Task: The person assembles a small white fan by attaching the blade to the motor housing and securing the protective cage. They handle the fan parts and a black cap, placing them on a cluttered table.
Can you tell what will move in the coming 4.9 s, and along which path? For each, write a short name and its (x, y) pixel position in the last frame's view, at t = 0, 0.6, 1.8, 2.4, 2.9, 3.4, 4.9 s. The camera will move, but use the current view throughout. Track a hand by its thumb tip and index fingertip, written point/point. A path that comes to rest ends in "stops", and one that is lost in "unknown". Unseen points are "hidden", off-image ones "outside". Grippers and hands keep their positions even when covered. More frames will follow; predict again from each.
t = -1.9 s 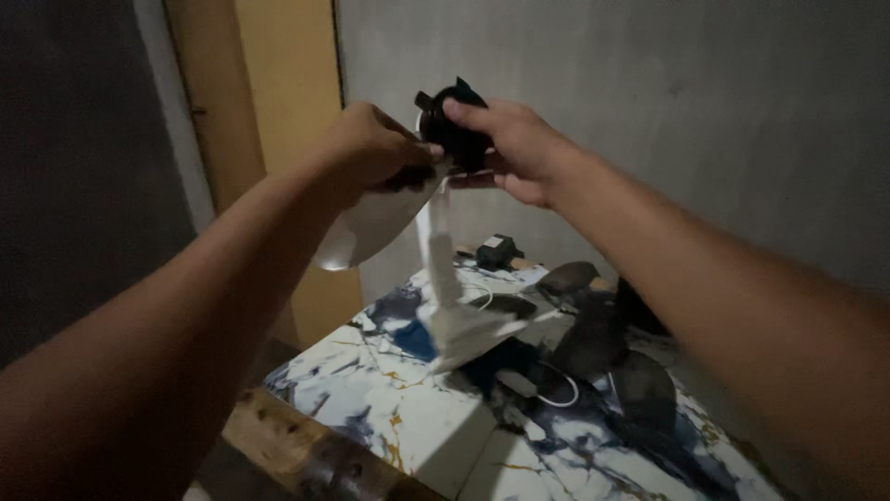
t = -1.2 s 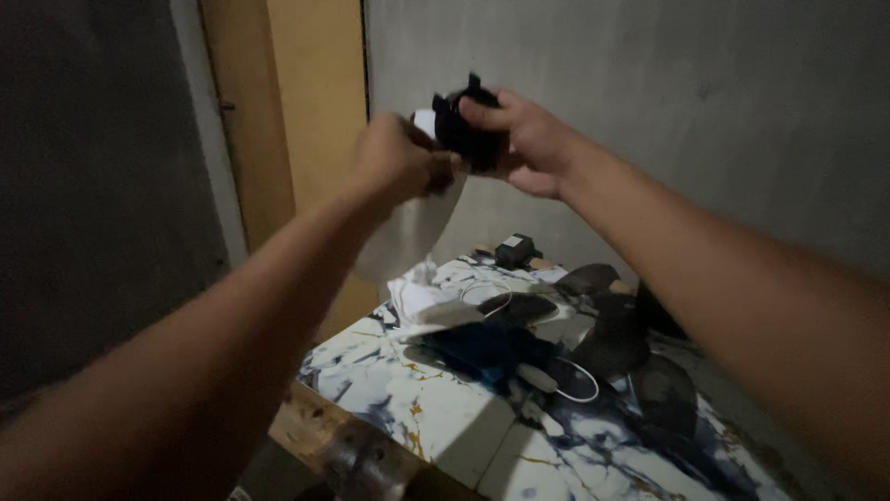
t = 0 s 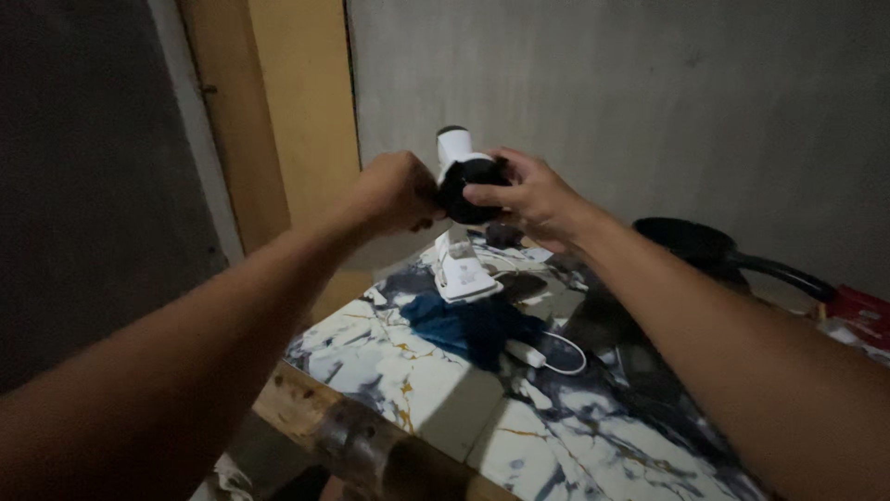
small white fan with black hub: (463, 212) (455, 202) (400, 244) (453, 255) (471, 266) (486, 265) (473, 267)
translucent gray fan blade: (389, 248) (396, 261) (302, 344) (360, 412) (390, 385) (392, 388) (394, 380)
left hand: (441, 211)/(433, 214) (443, 206)/(438, 207) (358, 272)/(364, 275) (416, 330)/(411, 343) (434, 325)/(430, 335) (444, 324)/(429, 324) (457, 349)/(438, 345)
right hand: (471, 191)/(475, 158) (453, 167)/(455, 152) (415, 221)/(396, 231) (452, 230)/(443, 243) (503, 243)/(489, 267) (440, 302)/(450, 278) (465, 264)/(462, 286)

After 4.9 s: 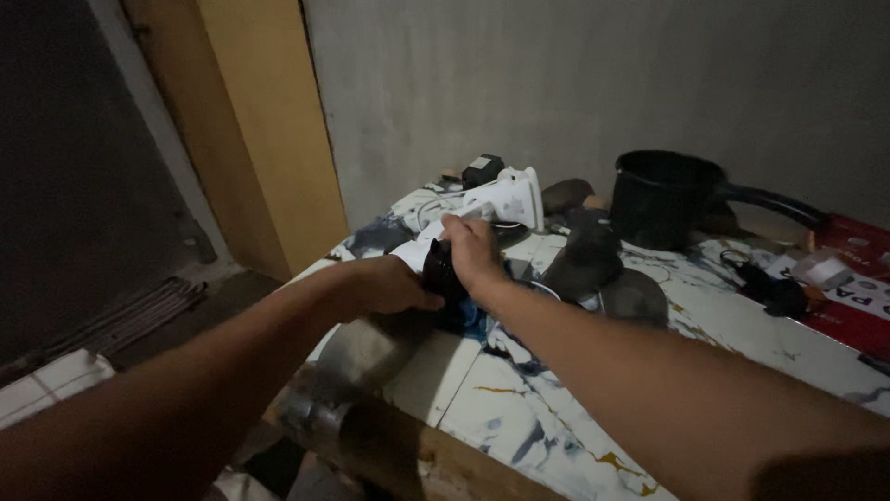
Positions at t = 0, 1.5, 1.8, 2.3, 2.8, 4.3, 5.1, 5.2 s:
translucent gray fan blade: (378, 342) (389, 328) (398, 326) (407, 338) (413, 332) (395, 319) (393, 301) (398, 302)
left hand: (441, 307)/(422, 303) (449, 289)/(433, 279) (448, 290)/(421, 286) (447, 295)/(428, 292) (447, 298)/(431, 298) (411, 300)/(438, 330) (416, 276)/(425, 279) (405, 272)/(409, 281)

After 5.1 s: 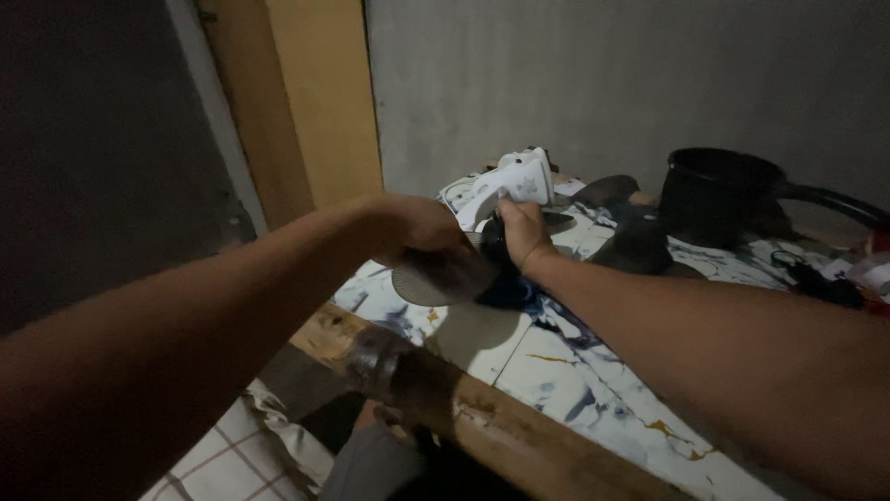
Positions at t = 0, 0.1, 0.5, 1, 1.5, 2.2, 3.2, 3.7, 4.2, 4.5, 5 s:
small white fan with black hub: (487, 198) (488, 197) (486, 196) (488, 202) (486, 203) (503, 179) (523, 145) (491, 182) (490, 201) (488, 203) (480, 201)
translucent gray fan blade: (442, 274) (446, 276) (445, 283) (444, 289) (438, 295) (457, 243) (495, 180) (429, 258) (419, 280) (418, 281) (426, 309)
left hand: (467, 252)/(473, 256) (455, 248)/(457, 258) (476, 259)/(470, 262) (480, 267)/(466, 263) (479, 264)/(466, 272) (494, 219)/(489, 235) (528, 139)/(522, 159) (455, 223)/(458, 235) (465, 243)/(467, 254) (465, 250)/(468, 276) (462, 265)/(470, 297)
right hand: (503, 201)/(497, 222) (502, 199)/(495, 222) (501, 203)/(499, 228) (503, 208)/(493, 227) (497, 211)/(492, 232) (500, 191)/(488, 212) (505, 121)/(506, 141) (480, 176)/(478, 197) (493, 210)/(488, 229) (492, 213)/(490, 232) (489, 206)/(479, 224)

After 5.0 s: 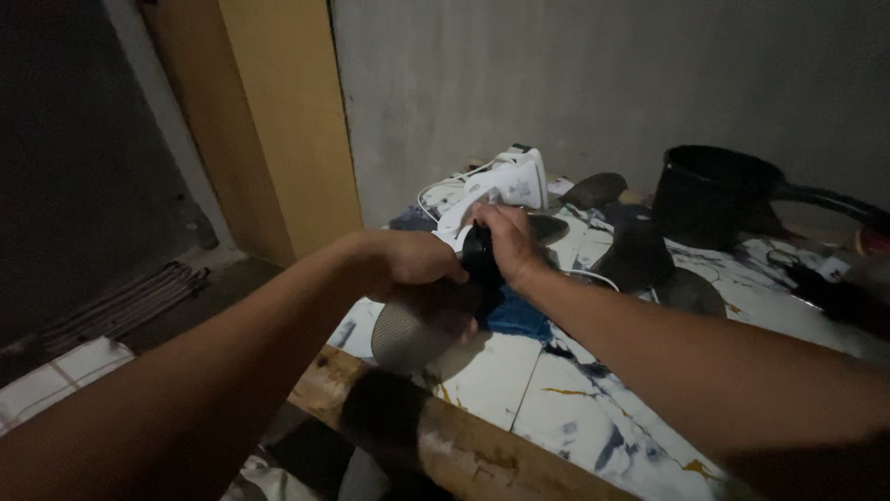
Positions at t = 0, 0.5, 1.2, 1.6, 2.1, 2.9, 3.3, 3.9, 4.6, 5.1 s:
left hand: (461, 276)/(470, 309) (459, 280)/(469, 308) (476, 250)/(488, 298) (469, 285)/(464, 299) (468, 286)/(444, 291) (477, 278)/(455, 277) (471, 281)/(456, 284) (473, 288)/(461, 287) (472, 287)/(454, 293) (473, 280)/(462, 288)

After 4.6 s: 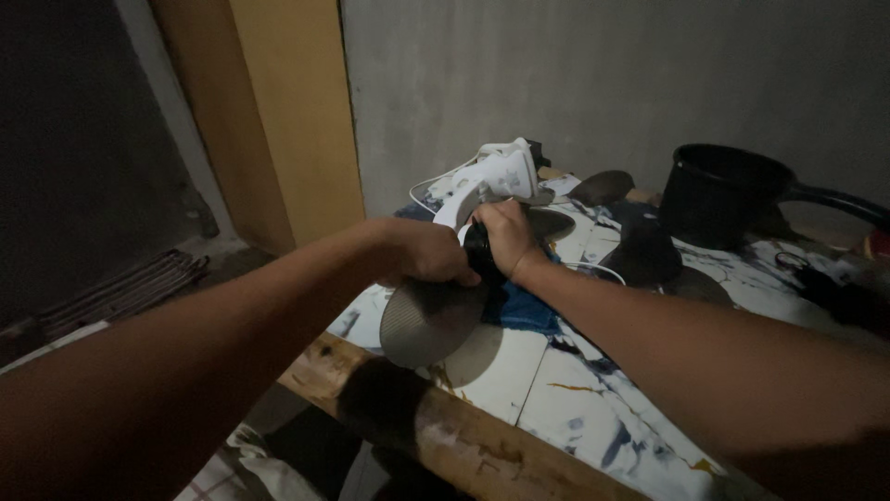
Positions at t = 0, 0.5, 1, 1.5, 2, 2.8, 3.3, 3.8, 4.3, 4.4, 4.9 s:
small white fan with black hub: (466, 195) (467, 188) (475, 177) (489, 181) (488, 179) (493, 176) (490, 176) (487, 177) (478, 186) (511, 147) (499, 177)
translucent gray fan blade: (430, 320) (434, 317) (464, 300) (495, 308) (489, 301) (487, 296) (492, 305) (491, 299) (577, 409) (488, 292) (476, 323)
left hand: (478, 282)/(459, 287) (478, 274)/(467, 282) (493, 249)/(486, 251) (517, 243)/(527, 266) (516, 252)/(530, 274) (521, 256)/(534, 278) (513, 257)/(519, 271) (516, 261)/(507, 269) (499, 231)/(491, 242) (498, 220)/(488, 236) (541, 252)/(536, 261)
right hand: (480, 210)/(472, 230) (486, 213)/(477, 230) (488, 186)/(480, 203) (494, 196)/(490, 213) (494, 192)/(488, 212) (500, 180)/(489, 210) (500, 187)/(491, 213) (505, 188)/(492, 213) (507, 166)/(497, 190) (507, 170)/(498, 194) (520, 185)/(515, 206)

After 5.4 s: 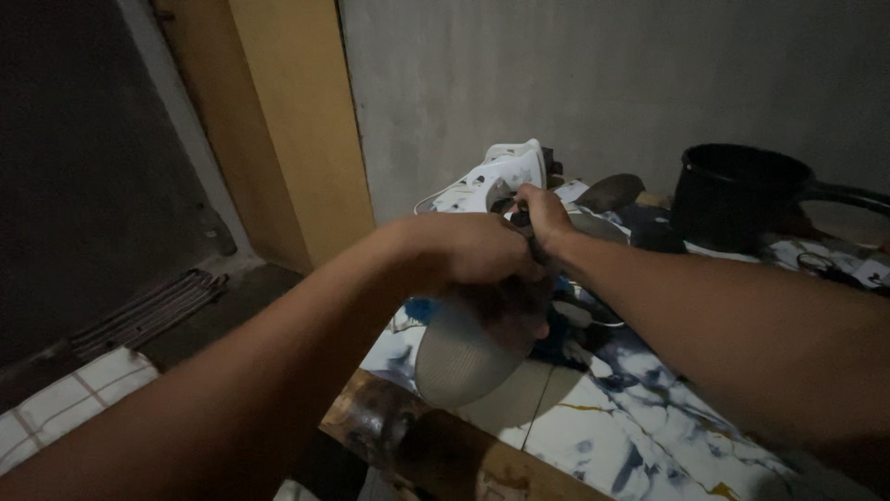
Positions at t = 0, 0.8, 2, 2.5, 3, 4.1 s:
small white fan with black hub: (487, 186) (496, 200) (518, 179) stops
translucent gray fan blade: (477, 342) (479, 352) (513, 204) (506, 223) (522, 191) (547, 148)
left hand: (534, 268)/(537, 297) (532, 305)/(533, 324) (518, 178)/(525, 167) (503, 237)/(516, 205) (489, 233)/(496, 233) (507, 227)/(516, 225)
right hand: (520, 191)/(512, 210) (519, 199)/(510, 212) (544, 143)/(488, 184) (486, 189)/(465, 192) (547, 184)/(567, 166) (562, 146)/(608, 118)

